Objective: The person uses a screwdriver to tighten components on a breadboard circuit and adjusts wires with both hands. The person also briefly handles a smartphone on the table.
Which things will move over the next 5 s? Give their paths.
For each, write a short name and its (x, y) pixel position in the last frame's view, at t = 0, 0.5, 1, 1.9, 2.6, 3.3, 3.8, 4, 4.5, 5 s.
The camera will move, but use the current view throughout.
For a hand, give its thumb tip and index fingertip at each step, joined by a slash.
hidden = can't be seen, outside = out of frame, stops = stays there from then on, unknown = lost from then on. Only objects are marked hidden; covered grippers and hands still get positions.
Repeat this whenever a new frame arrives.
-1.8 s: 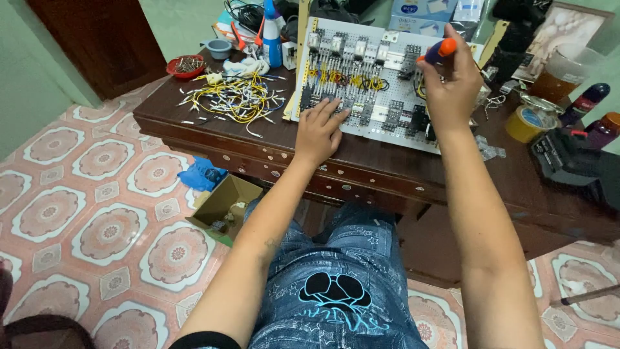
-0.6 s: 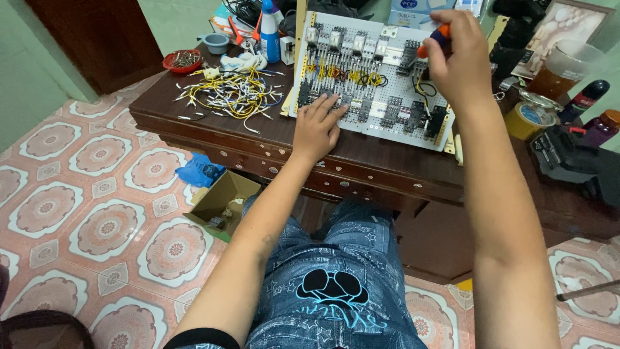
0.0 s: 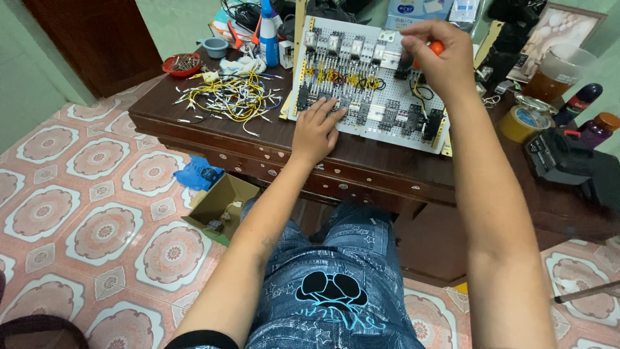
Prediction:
blue and orange screwdriver: (430, 52) (426, 42) (425, 39) (426, 47) (430, 55) (438, 45) (420, 52) (402, 61) (422, 45) (425, 52)
right hand: (406, 39)/(402, 34) (410, 35)/(419, 33) (414, 43)/(413, 17) (417, 56)/(417, 32) (415, 58)/(433, 27) (428, 47)/(447, 13) (408, 58)/(416, 39) (397, 68)/(391, 40) (411, 58)/(424, 26) (409, 60)/(433, 37)

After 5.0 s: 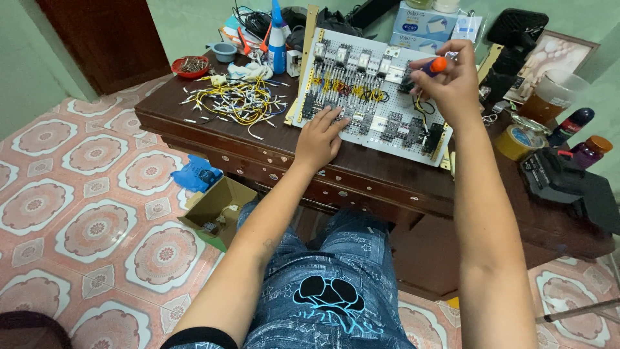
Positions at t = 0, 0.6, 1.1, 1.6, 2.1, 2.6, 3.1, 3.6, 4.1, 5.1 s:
blue and orange screwdriver: (432, 68) (437, 68) (433, 64) (440, 62) (449, 62) (407, 72) (425, 69) (422, 62) (411, 53) (358, 119)
right hand: (415, 74)/(440, 54) (411, 67)/(424, 62) (415, 73)/(432, 65) (412, 69)/(436, 66) (427, 66)/(440, 58) (395, 86)/(394, 67) (408, 69)/(424, 58) (396, 72)/(410, 62) (405, 68)/(405, 53) (360, 129)/(368, 122)

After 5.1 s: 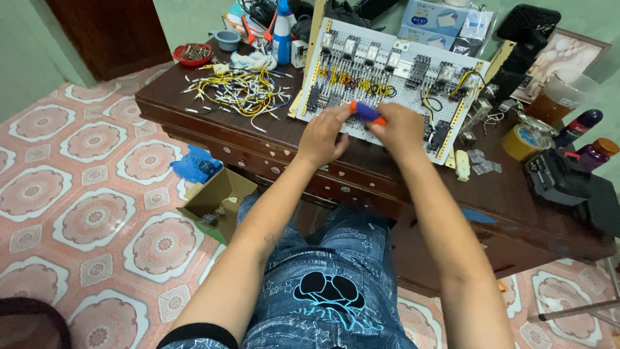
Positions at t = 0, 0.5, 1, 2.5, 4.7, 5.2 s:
blue and orange screwdriver: (365, 112) (357, 125) (346, 137) (373, 97) hidden (419, 89)
left hand: (346, 133)/(352, 113) (355, 148)/(347, 122) (353, 144)/(352, 129) (381, 97)/(374, 90) unknown
right hand: (367, 123)/(376, 116) (359, 134)/(367, 135) (351, 144)/(358, 136) (411, 107)/(416, 98) (415, 107)/(428, 84) (415, 108)/(422, 94)

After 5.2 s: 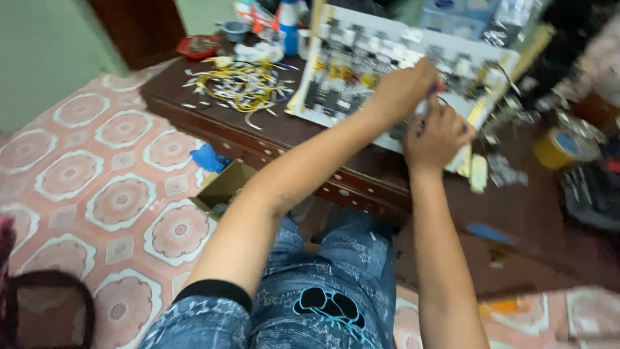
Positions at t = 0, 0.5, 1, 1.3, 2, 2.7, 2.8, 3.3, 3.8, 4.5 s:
blue and orange screwdriver: (433, 88) (432, 148) (412, 72) (427, 46) hidden hidden hidden hidden hidden hidden
left hand: (426, 87)/(431, 76) (432, 159)/(443, 138) (417, 83)/(436, 40) (436, 59)/(448, 16) (442, 57)/(469, 33) (447, 65)/(467, 41) (465, 70)/(466, 40) (445, 64)/(445, 51) (432, 66)/(440, 60) (447, 64)/(472, 56)
right hand: (424, 113)/(433, 96) (450, 158)/(455, 146) (514, 179)/(529, 166) (484, 147)/(490, 136) (426, 102)/(439, 94) (433, 100)/(432, 105) (430, 101)/(431, 107) (431, 103)/(433, 109) stops

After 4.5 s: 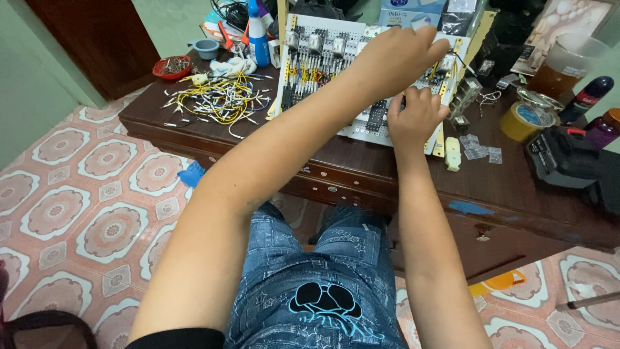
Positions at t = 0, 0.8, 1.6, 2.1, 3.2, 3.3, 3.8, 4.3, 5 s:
left hand: (408, 57)/(429, 47) (394, 76)/(418, 66) (430, 55)/(412, 37) (420, 58)/(410, 58) (406, 66)/(418, 62) (403, 68)/(412, 65) (396, 72)/(403, 71) (399, 66)/(410, 63) (420, 60)/(450, 33)

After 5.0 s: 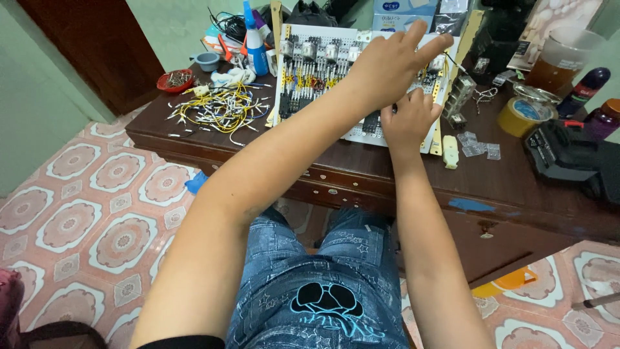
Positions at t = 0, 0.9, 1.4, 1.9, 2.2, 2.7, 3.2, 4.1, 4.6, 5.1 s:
left hand: (412, 61)/(440, 34) (394, 52)/(385, 50) (383, 56)/(384, 54) (370, 57)/(411, 43) (374, 56)/(405, 29) (372, 58)/(408, 49) (369, 68)/(413, 59) (400, 59)/(401, 41) stops
right hand: (395, 99)/(395, 100) (492, 122)/(483, 130) (483, 126)/(477, 129) (482, 125)/(474, 132) (481, 125)/(472, 133) stops

